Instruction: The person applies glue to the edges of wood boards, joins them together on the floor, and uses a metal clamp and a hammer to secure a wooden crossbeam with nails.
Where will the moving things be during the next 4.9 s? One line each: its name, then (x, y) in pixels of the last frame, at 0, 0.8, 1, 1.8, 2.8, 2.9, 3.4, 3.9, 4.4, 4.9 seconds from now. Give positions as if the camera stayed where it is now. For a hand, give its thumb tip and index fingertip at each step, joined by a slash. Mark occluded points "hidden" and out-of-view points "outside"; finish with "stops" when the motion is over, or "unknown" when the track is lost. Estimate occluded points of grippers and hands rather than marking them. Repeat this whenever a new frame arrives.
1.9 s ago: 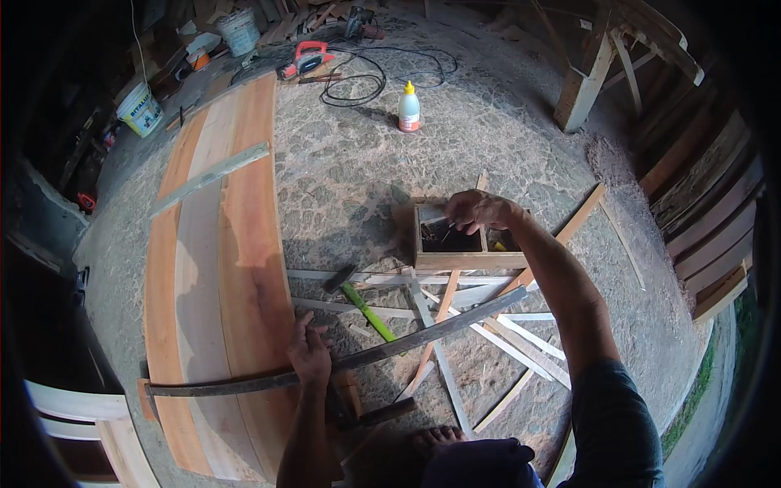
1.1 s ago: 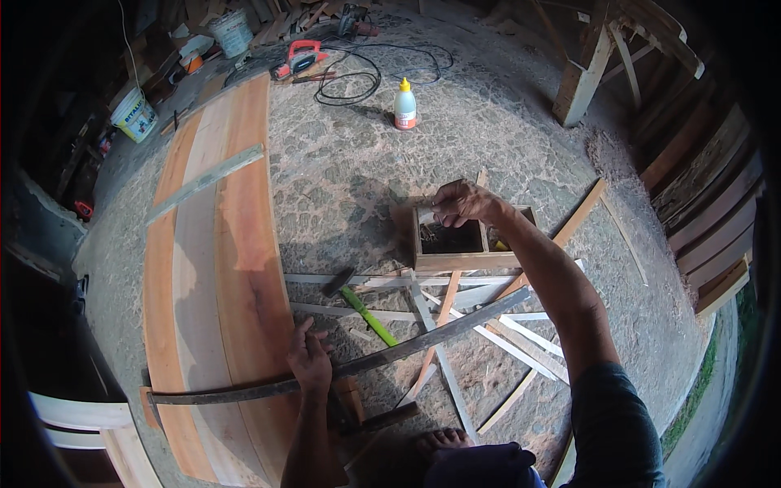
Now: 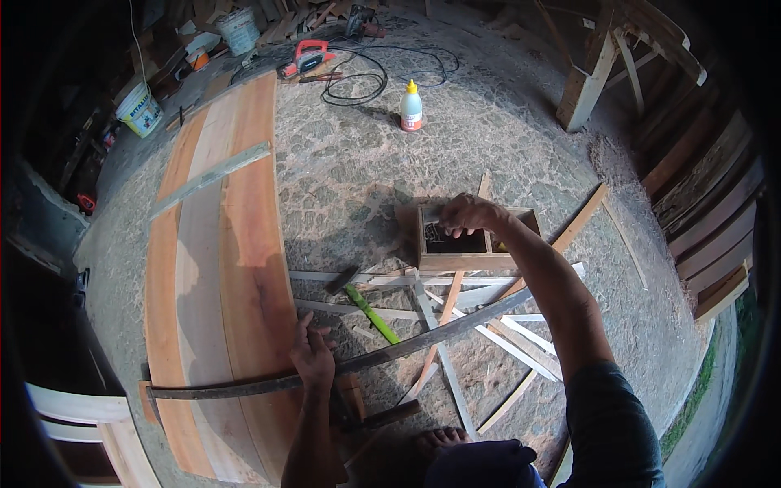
grey-green wooden crossbeam: (565, 461) (565, 461) (565, 461) (565, 461) (565, 461) (565, 461) (565, 461) (565, 461) (565, 461) (583, 337)
handful of nails: (439, 223) (431, 222) (435, 221) (446, 219) hidden hidden (452, 222) (417, 355) (335, 288) (180, 470)
left hand: (312, 333)/(312, 314) (326, 292)/(340, 302) (323, 317)/(334, 327) (320, 318)/(334, 329) (321, 318)/(333, 329) (319, 319)/(331, 330) (326, 316)/(335, 322) (420, 349)/(425, 336) (335, 299)/(330, 285) (185, 460)/(183, 452)
right hand: (448, 226)/(444, 225) (433, 223)/(431, 220) (465, 241)/(464, 238) (458, 223)/(459, 222) (463, 235)/(462, 236) (457, 237)/(457, 239) (459, 218)/(456, 218) (440, 346)/(434, 362) (564, 378)/(581, 362) (528, 342)/(550, 310)

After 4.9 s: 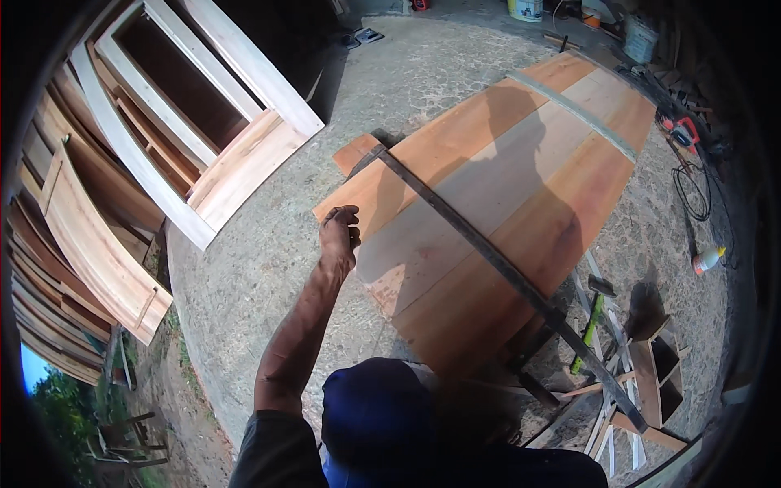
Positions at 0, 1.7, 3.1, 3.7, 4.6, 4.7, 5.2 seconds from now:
grey-green wooden crossbeam: (671, 465) (361, 265) (407, 267) (403, 273) (380, 279) stops
handful of nails: (334, 215) hidden (361, 273) (362, 284) (349, 286) (349, 288) (355, 286)
left hand: (353, 217)/(360, 211) (319, 224)/(333, 215) (369, 264)/(377, 264) (370, 275)/(372, 273) (348, 277)/(352, 276) (347, 276)/(350, 275) (369, 269)/(373, 271)
right hand: (605, 453)/(633, 453) (344, 222)/(338, 238) (408, 252)/(406, 256) (420, 299)/(428, 247) (415, 305)/(419, 262) (413, 303)/(416, 259) (412, 304)/(416, 256)

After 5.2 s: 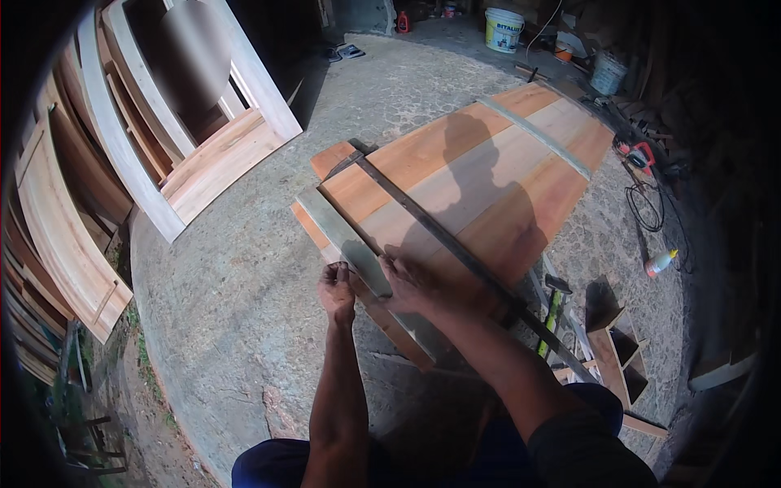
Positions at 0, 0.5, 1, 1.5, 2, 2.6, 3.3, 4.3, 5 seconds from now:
hammer with green handle: (553, 312) (553, 312) (563, 295) (484, 244) (382, 242) (380, 248) (418, 269) (414, 269) (395, 236)
grey-green wooden crossbeam: (362, 265) (377, 274) (366, 270) (378, 268) (370, 266) (372, 264) (372, 267) (377, 264) (380, 267)
left hand: (348, 261)/(350, 264) (353, 263)/(357, 264) (361, 261)/(362, 259) (367, 261)/(365, 259) (369, 262)/(365, 259) (369, 262)/(366, 259) (373, 282)/(366, 290) (388, 278)/(389, 284) (390, 284)/(383, 289)
right hand: (386, 298)/(391, 253) (552, 286)/(560, 286) (564, 308)/(567, 307) (494, 282)/(494, 254) (416, 290)/(407, 255) (417, 286)/(405, 255) (420, 322)/(426, 281) (426, 314)/(429, 280) (427, 283)/(416, 251)

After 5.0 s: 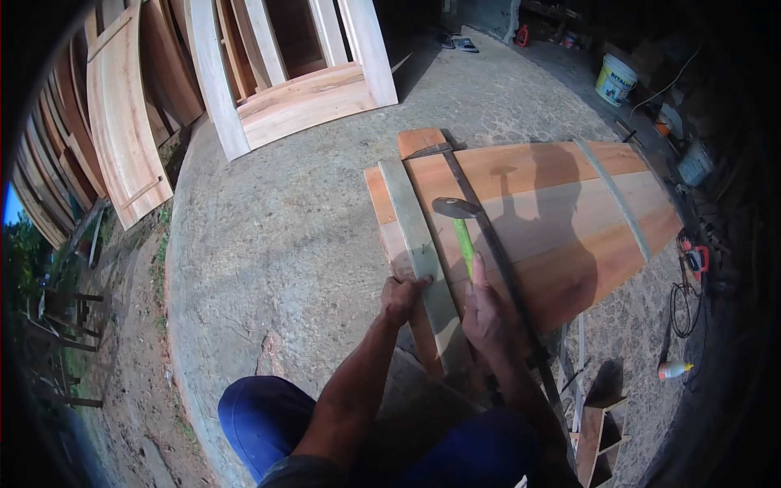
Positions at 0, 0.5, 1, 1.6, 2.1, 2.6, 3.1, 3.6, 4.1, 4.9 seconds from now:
hammer with green handle: (465, 242) (437, 252) (444, 236) (523, 256) (447, 252) (472, 245) (443, 260) (473, 274) (482, 277) (471, 273)
left hand: (428, 279)/(418, 281) (426, 278)/(420, 284) (428, 278)/(419, 280) (431, 283)/(418, 285) (426, 281)/(419, 283) (428, 282)/(412, 284) (420, 278)/(413, 280) (426, 292)/(430, 282) (439, 303)/(443, 291) (439, 304)/(444, 302)
right hand: (469, 295)/(471, 260) (473, 298)/(461, 262) (472, 284)/(469, 249) (474, 292)/(480, 254) (464, 300)/(461, 268) (456, 289)/(455, 252) (463, 302)/(455, 270) (451, 321)/(454, 315) (461, 317)/(463, 320) (451, 315)/(453, 316)

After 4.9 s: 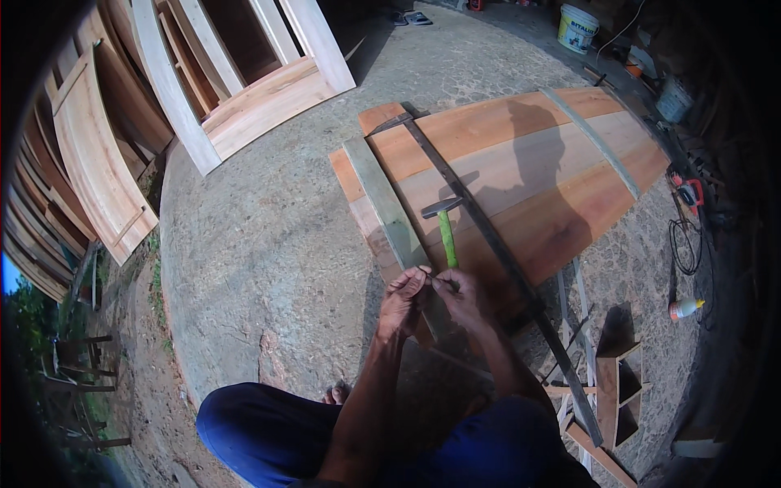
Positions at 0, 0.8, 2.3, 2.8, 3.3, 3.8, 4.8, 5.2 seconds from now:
hammer with green handle: (448, 237) (446, 248) (465, 255) (462, 285) (448, 287) (462, 280) (451, 292) (456, 296)
left hand: (419, 273)/(425, 271) (422, 281)/(418, 285) (420, 273)/(421, 271) (424, 282)/(425, 279) (428, 285)/(428, 278) (394, 269)/(394, 272) (387, 245)/(392, 267) (389, 249)/(394, 272)
right hand: (435, 283)/(437, 284) (460, 294)/(463, 260) (464, 297)/(473, 272) (477, 329)/(479, 296) (481, 333)/(475, 299) (480, 327)/(479, 292) (488, 334)/(490, 299) (482, 338)/(486, 307)

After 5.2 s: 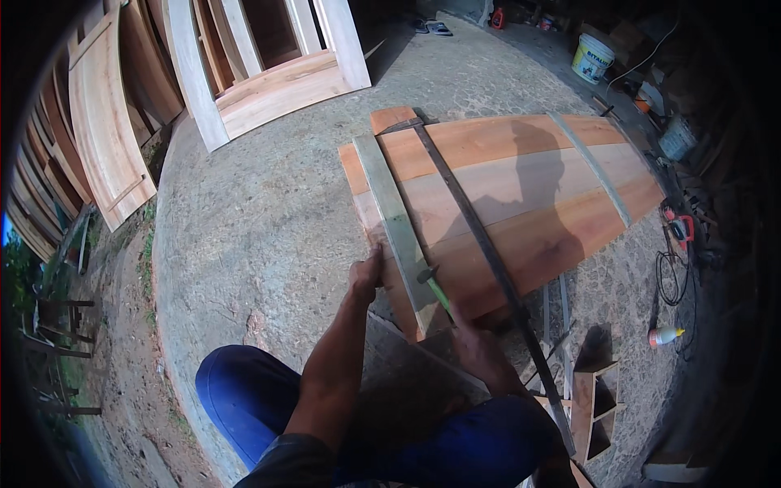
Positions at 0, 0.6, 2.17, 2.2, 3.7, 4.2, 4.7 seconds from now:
hammer with green handle: (438, 293) (553, 261) (427, 245) (426, 243) (372, 149) (390, 141) (386, 156)
steel nail: hidden hidden (340, 164) (339, 159) (361, 153) stops
left hand: (374, 245)/(376, 268) (365, 248)/(369, 268) (342, 171)/(341, 169) (344, 166)/(343, 164) (365, 162)/(362, 160) (342, 160)/(339, 154) (348, 146)/(341, 171)
right hand: (460, 334)/(466, 306) (488, 315)/(503, 280) (421, 280)/(431, 251) (420, 281)/(430, 252) (391, 183)/(388, 150) (401, 174)/(401, 141) (401, 191)/(401, 162)

